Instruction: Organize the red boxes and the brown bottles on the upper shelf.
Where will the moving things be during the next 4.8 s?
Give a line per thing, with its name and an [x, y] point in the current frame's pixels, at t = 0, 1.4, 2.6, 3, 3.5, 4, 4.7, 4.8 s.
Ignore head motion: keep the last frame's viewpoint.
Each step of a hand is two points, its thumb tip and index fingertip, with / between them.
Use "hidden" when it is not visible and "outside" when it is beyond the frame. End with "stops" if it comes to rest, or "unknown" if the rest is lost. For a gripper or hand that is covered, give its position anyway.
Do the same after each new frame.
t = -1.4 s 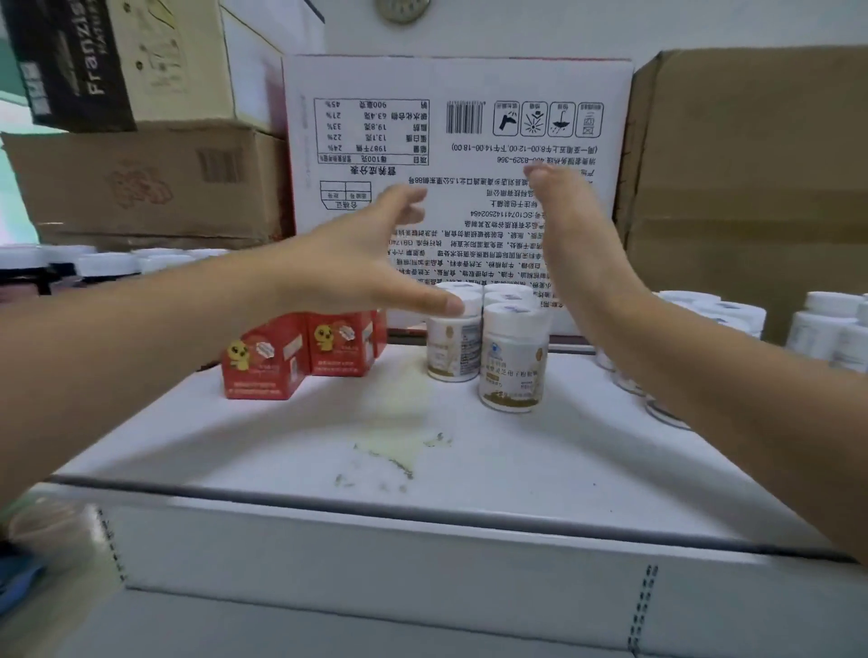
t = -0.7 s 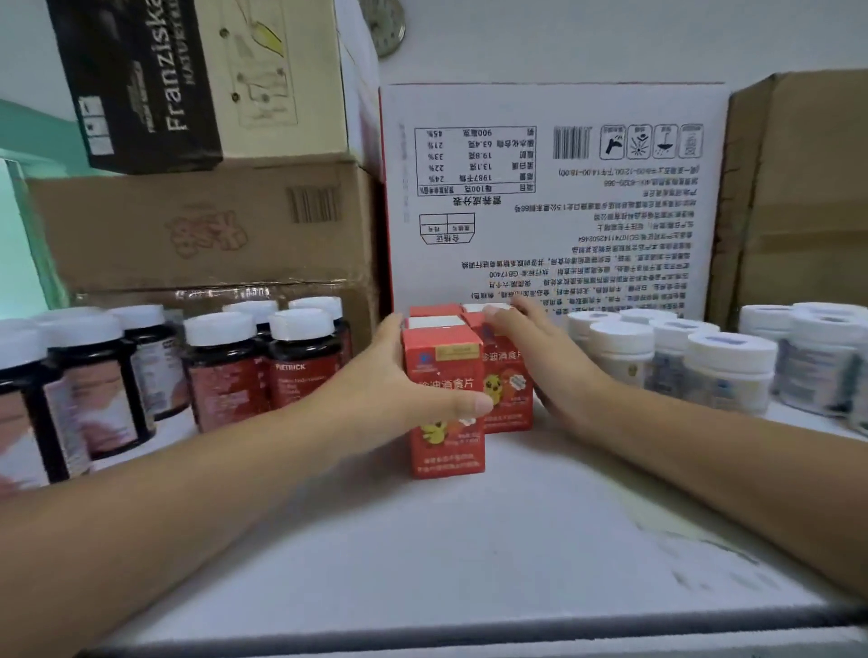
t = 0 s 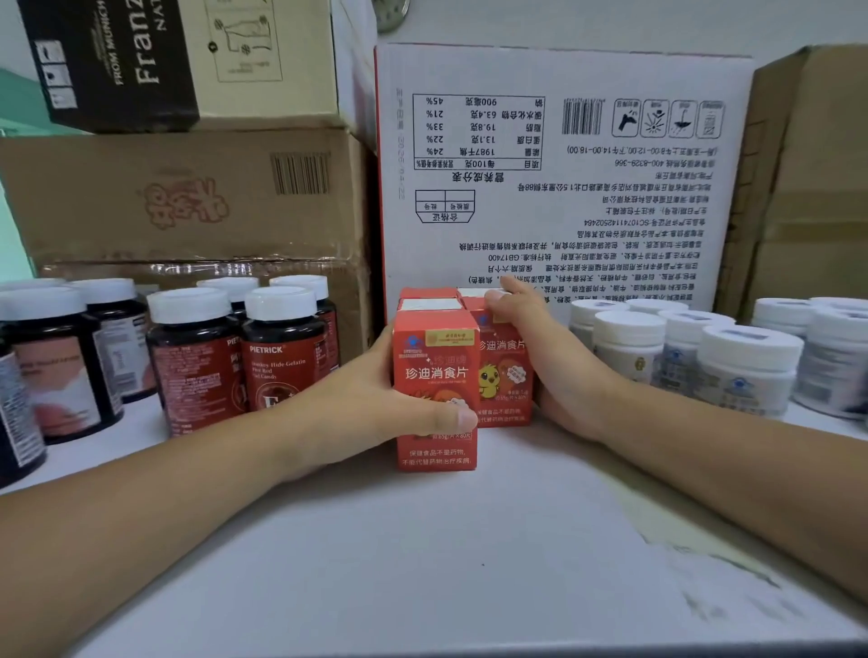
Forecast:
bunch of small red boxes: [453, 374] [447, 376] [511, 349] stops
bunch of red-label brown bottles: [244, 355] [244, 355] [259, 364] [249, 362] [252, 363] [248, 363] [243, 367] [239, 366]
left hand: [474, 420]/[465, 336] [476, 436]/[463, 352] [240, 400]/[200, 322] [232, 400]/[212, 303] [237, 385]/[235, 308] [231, 378]/[252, 321] [223, 376]/[235, 318] [220, 378]/[238, 319]
right hand: [482, 294]/[489, 272] [482, 296]/[495, 275] [226, 270]/[267, 272] [224, 276]/[276, 271] [236, 280]/[287, 272] [234, 278]/[284, 270] [245, 281]/[285, 272] [244, 280]/[284, 271]

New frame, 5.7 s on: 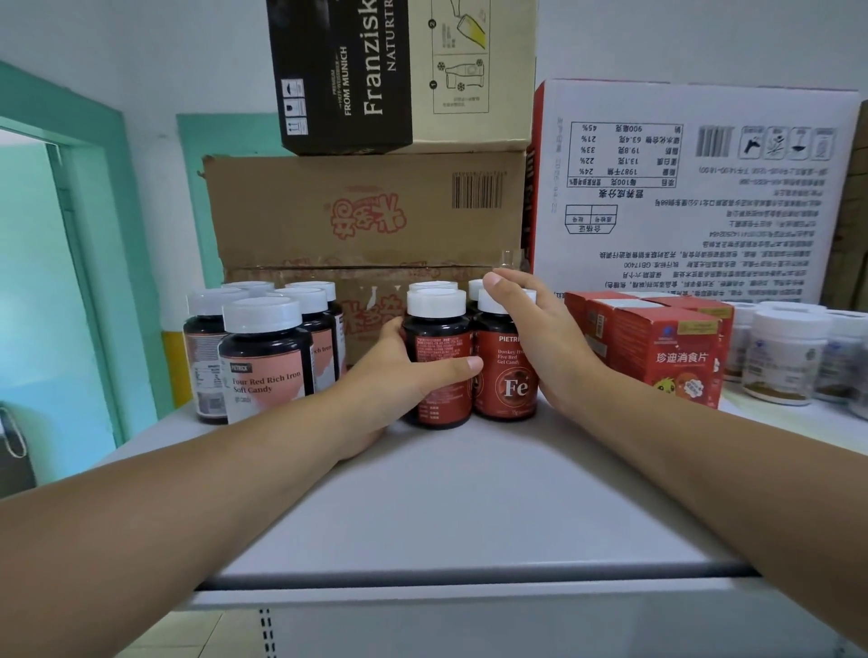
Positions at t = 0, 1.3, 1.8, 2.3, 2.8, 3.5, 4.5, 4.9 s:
bunch of pink-label brown bottles: [264, 360] [264, 360] [272, 372] stops
left hand: [489, 366]/[441, 319] [199, 406]/[194, 299] [238, 419]/[214, 284] [238, 414]/[223, 286] [236, 417]/[214, 282] [243, 413]/[210, 280] [227, 422]/[232, 290] [224, 422]/[229, 290]
right hand: [483, 278]/[485, 270] [280, 245]/[314, 247] [296, 278]/[291, 308] [306, 276]/[304, 302] [314, 276]/[287, 307] [313, 275]/[272, 312] [305, 273]/[287, 304] [294, 272]/[307, 286]

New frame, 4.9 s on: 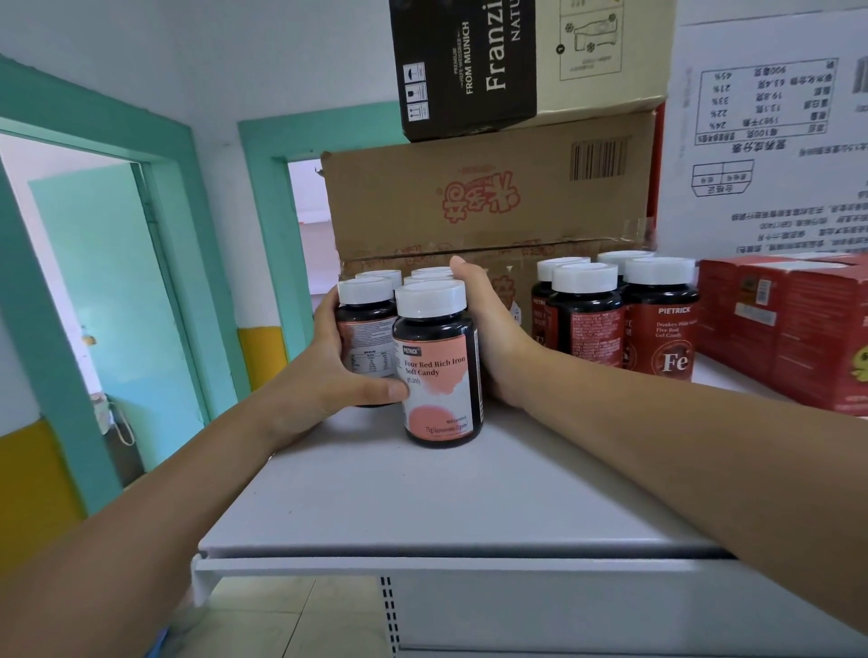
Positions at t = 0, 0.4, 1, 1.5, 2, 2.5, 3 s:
left hand: [409, 403]/[368, 280] [415, 403]/[366, 279] [414, 401]/[363, 276] [406, 392]/[360, 277] [405, 390]/[382, 309] [404, 397]/[389, 328] [374, 419]/[357, 359]
right hand: [432, 257]/[425, 272] [445, 262]/[413, 299] [441, 260]/[416, 290] [453, 232]/[441, 251] [456, 250]/[435, 277] [456, 248]/[423, 278] [524, 353]/[523, 375]

